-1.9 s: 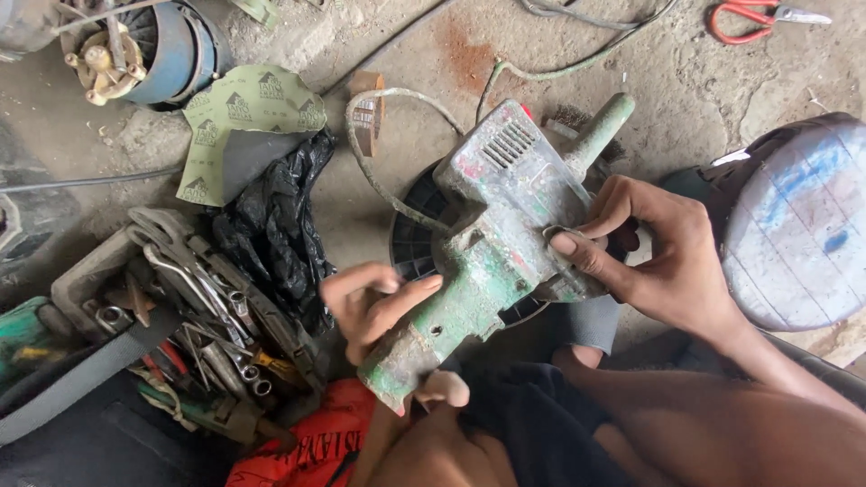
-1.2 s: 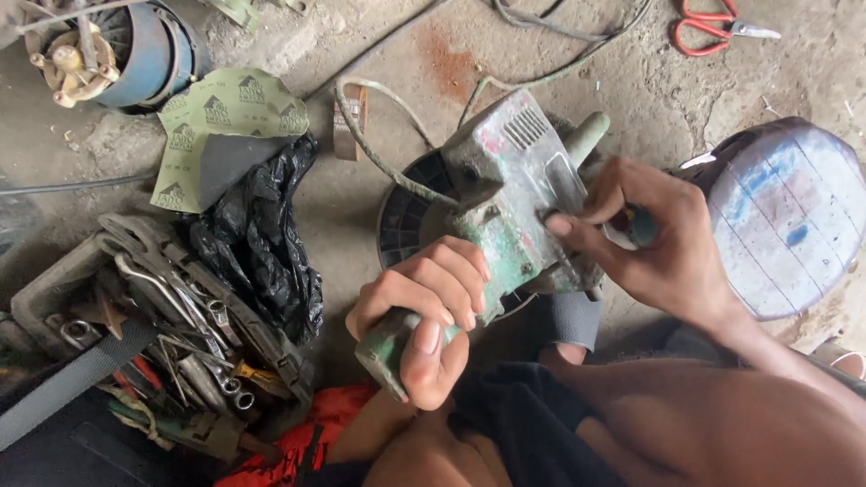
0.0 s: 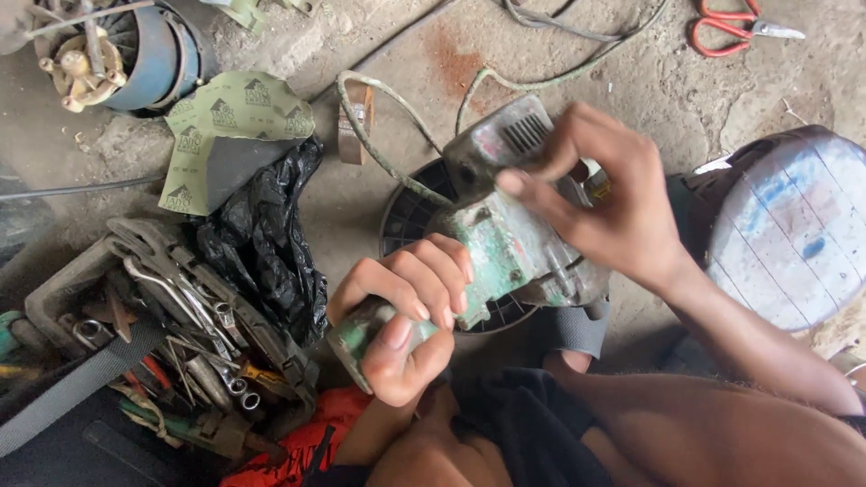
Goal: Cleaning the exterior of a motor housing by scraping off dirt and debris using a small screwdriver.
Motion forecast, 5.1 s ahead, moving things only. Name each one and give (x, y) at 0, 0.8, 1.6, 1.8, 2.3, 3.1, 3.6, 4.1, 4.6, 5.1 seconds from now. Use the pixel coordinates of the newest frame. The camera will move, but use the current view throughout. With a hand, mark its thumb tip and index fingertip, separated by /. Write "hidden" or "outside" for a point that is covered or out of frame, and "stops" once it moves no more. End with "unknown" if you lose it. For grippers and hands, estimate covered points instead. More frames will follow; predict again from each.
worn green and gray power tool housing: (495, 241) (505, 234) (509, 229) stops
small folded piece of sandpaper: (514, 170) (525, 178) (528, 205) (557, 259) (538, 214) (552, 247) (568, 244) (573, 244) (573, 211) (578, 230)
left hand: (408, 321)/(414, 315) (408, 316)/(413, 308) (398, 317)/(407, 305) (396, 318)/(408, 306) (412, 311)/(420, 300) (410, 312)/(417, 305) (415, 320)/(422, 308) (423, 318)/(429, 312) (427, 319)/(430, 308) (407, 315)/(415, 307)
right hand: (504, 184)/(555, 193) (520, 191)/(567, 195) (530, 216)/(580, 218) (561, 277)/(613, 269) (544, 230)/(597, 243) (560, 272)/(604, 269) (578, 262)/(597, 245) (587, 264)/(603, 254) (576, 216)/(590, 213) (580, 251)/(602, 229)

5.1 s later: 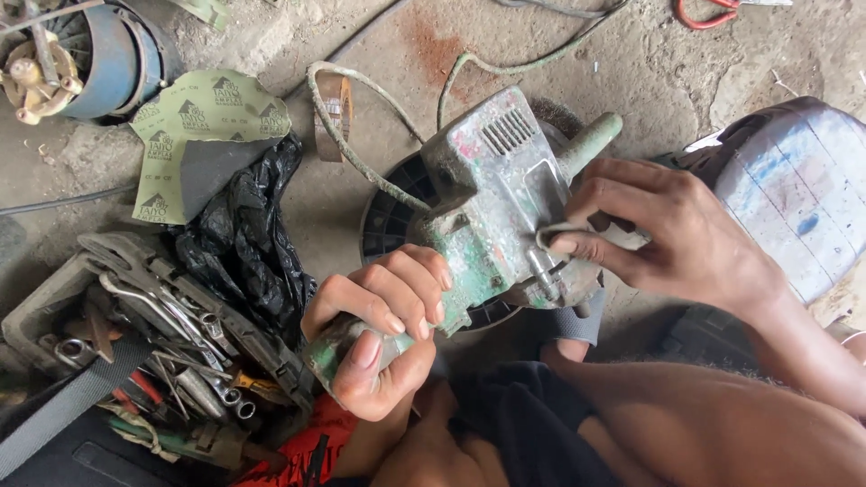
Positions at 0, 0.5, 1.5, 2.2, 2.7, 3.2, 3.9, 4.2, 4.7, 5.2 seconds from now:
worn green and gray power tool housing: (483, 239) (486, 240) (484, 241) (480, 246) (483, 254) (467, 243) (477, 245) (471, 247) (475, 247) (502, 252)
small folded piece of sandpaper: (556, 233) (545, 251) (501, 168) (498, 170) (499, 195) (506, 214) (511, 225) (503, 221) (510, 207) (730, 175)
left hand: (377, 338)/(386, 328) (373, 342)/(386, 331) (375, 340)/(387, 330) (377, 340)/(385, 332) (378, 342)/(387, 332) (373, 342)/(379, 328) (377, 341)/(386, 329) (366, 334)/(374, 326) (383, 336)/(389, 319) (397, 340)/(405, 332)
right hand: (559, 254)/(580, 231) (539, 281)/(578, 270) (493, 182)/(549, 199) (493, 183)/(548, 199) (490, 213)/(555, 228) (506, 232)/(540, 242) (507, 238)/(542, 243) (492, 237)/(543, 254) (500, 223)/(556, 240) (747, 154)/(689, 208)

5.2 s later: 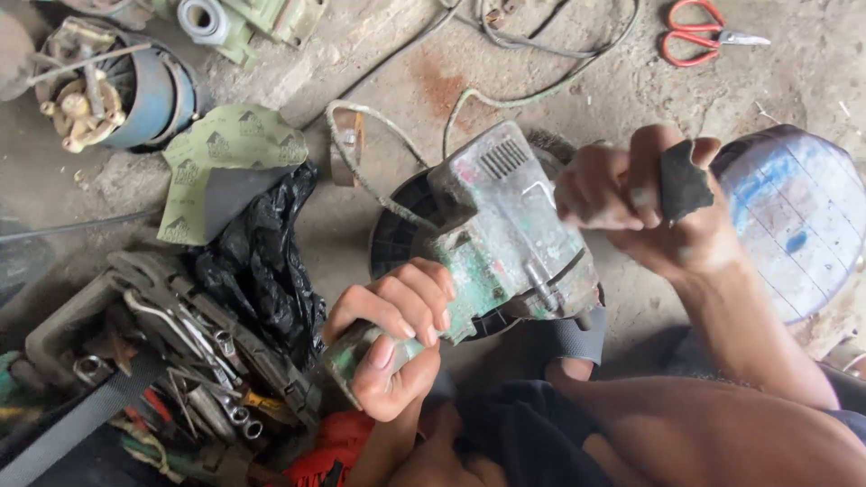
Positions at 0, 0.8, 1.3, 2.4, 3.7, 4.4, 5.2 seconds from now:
worn green and gray power tool housing: (487, 257) (474, 257) (476, 255) (467, 252) (477, 245) stops
small folded piece of sandpaper: (683, 181) (638, 286) (545, 215) (498, 212) (506, 235) (488, 221) (517, 248)
right hand: (693, 162)/(653, 212) (654, 278)/(634, 303) (548, 237)/(572, 237) (490, 224)/(528, 219) (513, 252)/(563, 244) (495, 237)/(541, 228) (518, 260)/(565, 246)

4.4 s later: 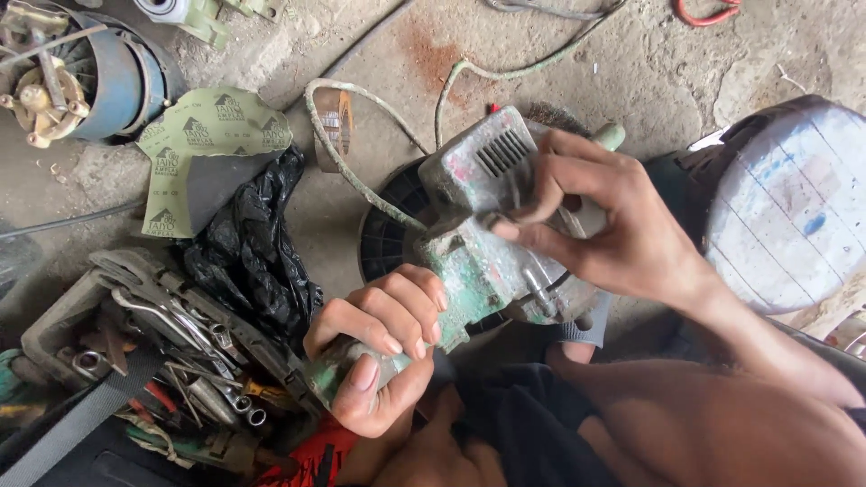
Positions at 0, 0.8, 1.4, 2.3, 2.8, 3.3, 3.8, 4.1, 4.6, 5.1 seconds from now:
worn green and gray power tool housing: (479, 254) (479, 251) (478, 252) (470, 244) (478, 251) (482, 234) (487, 252) (487, 251) (478, 240) (479, 238)
small folded piece of sandpaper: (495, 221) (526, 249) (482, 189) (471, 191) (472, 105) (630, 221) (635, 291) (596, 295) (593, 302) (558, 262)
left hand: (376, 363)/(385, 349) (375, 356)/(386, 344) (388, 350)/(390, 338) (369, 344)/(378, 331) (369, 354)/(382, 339) (374, 350)/(387, 336) (386, 346)/(381, 358) (398, 344)/(384, 355) (368, 350)/(379, 348) (373, 351)/(381, 345)
right hand: (503, 237)/(552, 229) (526, 262)/(577, 249) (478, 205)/(538, 198) (479, 208)/(530, 198) (472, 112)/(517, 108) (597, 237)/(640, 200) (621, 305)/(647, 295) (575, 297)/(595, 290) (570, 337)/(585, 300) (549, 257)/(564, 261)

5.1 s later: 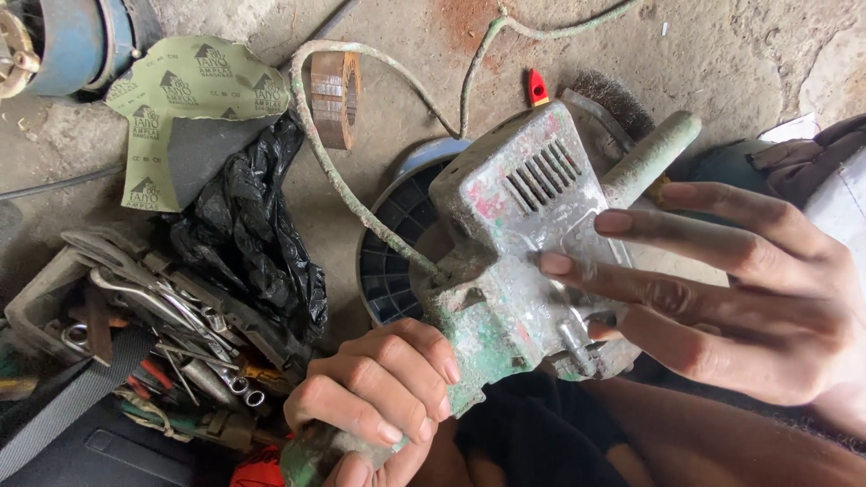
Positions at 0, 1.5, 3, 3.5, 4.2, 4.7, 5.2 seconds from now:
worn green and gray power tool housing: (509, 298) (494, 316) (502, 311) (510, 304) (508, 302) stops
small folded piece of sandpaper: (604, 319) (739, 339) (543, 207) (560, 241) (535, 220) (536, 250) (567, 297)
left hand: (364, 457)/(376, 433) (355, 439)/(367, 420) (360, 456)/(374, 428) (353, 453)/(373, 423) (357, 449)/(376, 420) (335, 439)/(359, 409) (337, 449)/(362, 415)
right hand: (591, 311)/(610, 319) (704, 370)/(737, 343) (538, 223)/(589, 231) (556, 263)/(613, 269) (534, 239)/(588, 238) (529, 270)/(602, 272) (570, 321)/(648, 313)

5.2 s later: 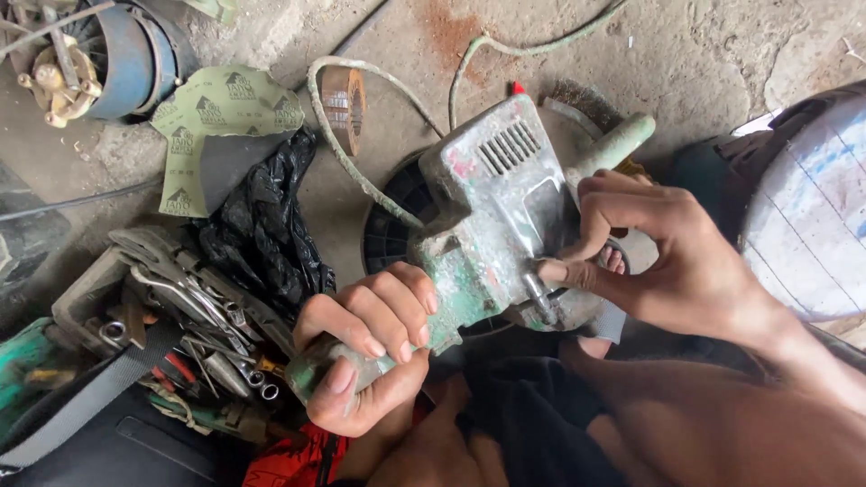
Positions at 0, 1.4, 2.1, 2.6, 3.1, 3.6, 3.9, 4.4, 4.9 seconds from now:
worn green and gray power tool housing: (482, 254) (483, 248) (460, 252) (470, 252) (466, 255) (467, 263) (468, 262) (470, 256) (444, 258)
small folded piece of sandpaper: (544, 264) (511, 171) (461, 175) (508, 266) (468, 202) (488, 251) (475, 222) (481, 197) (459, 147)
left hand: (346, 372)/(367, 349) (350, 368)/(367, 346) (357, 365)/(365, 346) (356, 368)/(372, 352) (365, 372)/(373, 354) (349, 370)/(368, 355) (354, 371)/(370, 355) (359, 362)/(374, 345) (357, 370)/(369, 353)
right hand: (548, 285)/(612, 273) (503, 187)/(563, 188) (456, 182)/(506, 188) (505, 284)/(557, 269) (466, 218)/(514, 219) (490, 265)/(530, 263) (476, 241)/(519, 239) (479, 210)/(534, 215) (453, 158)/(519, 168)

